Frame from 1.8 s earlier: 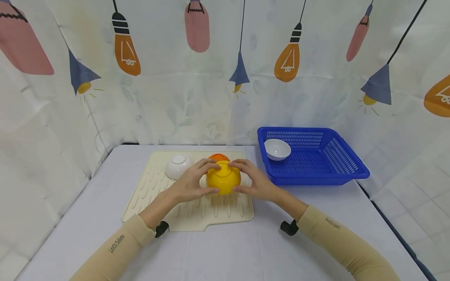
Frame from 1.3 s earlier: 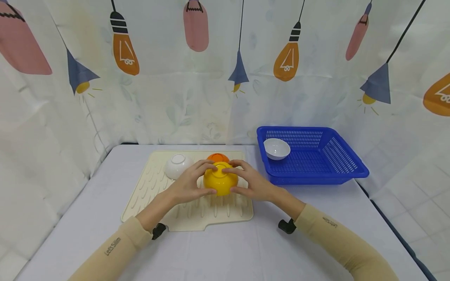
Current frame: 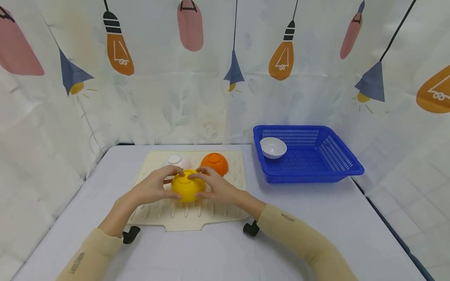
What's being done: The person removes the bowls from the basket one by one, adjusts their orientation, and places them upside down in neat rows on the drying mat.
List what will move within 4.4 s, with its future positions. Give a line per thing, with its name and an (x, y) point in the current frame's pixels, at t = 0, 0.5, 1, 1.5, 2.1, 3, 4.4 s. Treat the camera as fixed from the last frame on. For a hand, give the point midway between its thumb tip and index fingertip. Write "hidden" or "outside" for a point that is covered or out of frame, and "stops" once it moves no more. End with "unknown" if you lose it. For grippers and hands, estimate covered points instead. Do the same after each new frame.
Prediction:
yellow bowl: (188, 187) (176, 191) (168, 194) stops
left hand: (175, 188) (163, 191) (154, 194) (153, 195) (151, 180) (129, 173) (124, 183)
right hand: (184, 189) (170, 193) (161, 196) (162, 196) (173, 189) (193, 173) (235, 140)

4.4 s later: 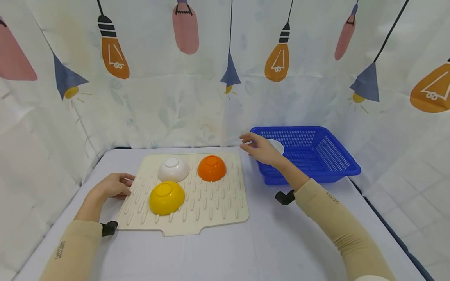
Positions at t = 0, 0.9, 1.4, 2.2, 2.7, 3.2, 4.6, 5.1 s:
white bowl: (276, 146) (276, 146) (276, 146) (276, 146) (270, 148) (271, 147) (267, 135) (257, 141)
right hand: (233, 142) (271, 124) (275, 131) (271, 143) (273, 144) (275, 143) (271, 130) (261, 137)

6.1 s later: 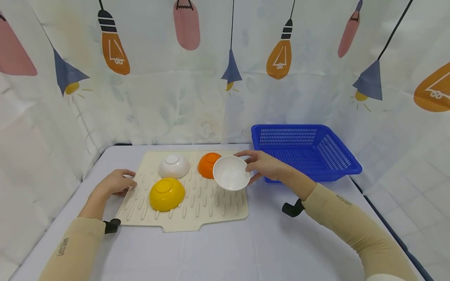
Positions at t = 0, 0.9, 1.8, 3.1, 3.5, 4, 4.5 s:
white bowl: (231, 173) (225, 181) (224, 181) (220, 179) stops
left hand: (123, 182) (131, 170) (176, 163) (197, 172) (197, 173) (198, 176) (201, 180)
right hand: (233, 165) (227, 175) (227, 175) (224, 173) (221, 168) stops

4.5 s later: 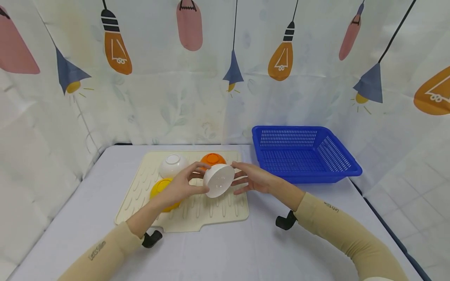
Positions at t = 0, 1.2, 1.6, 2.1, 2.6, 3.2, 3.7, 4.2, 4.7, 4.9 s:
left hand: (202, 181) (206, 194) (208, 198) (209, 198) (212, 191) (212, 190) stops
right hand: (223, 167) (221, 171) (220, 176) (219, 179) (219, 179) (220, 178) (221, 175) (220, 177) (217, 182) (216, 184)

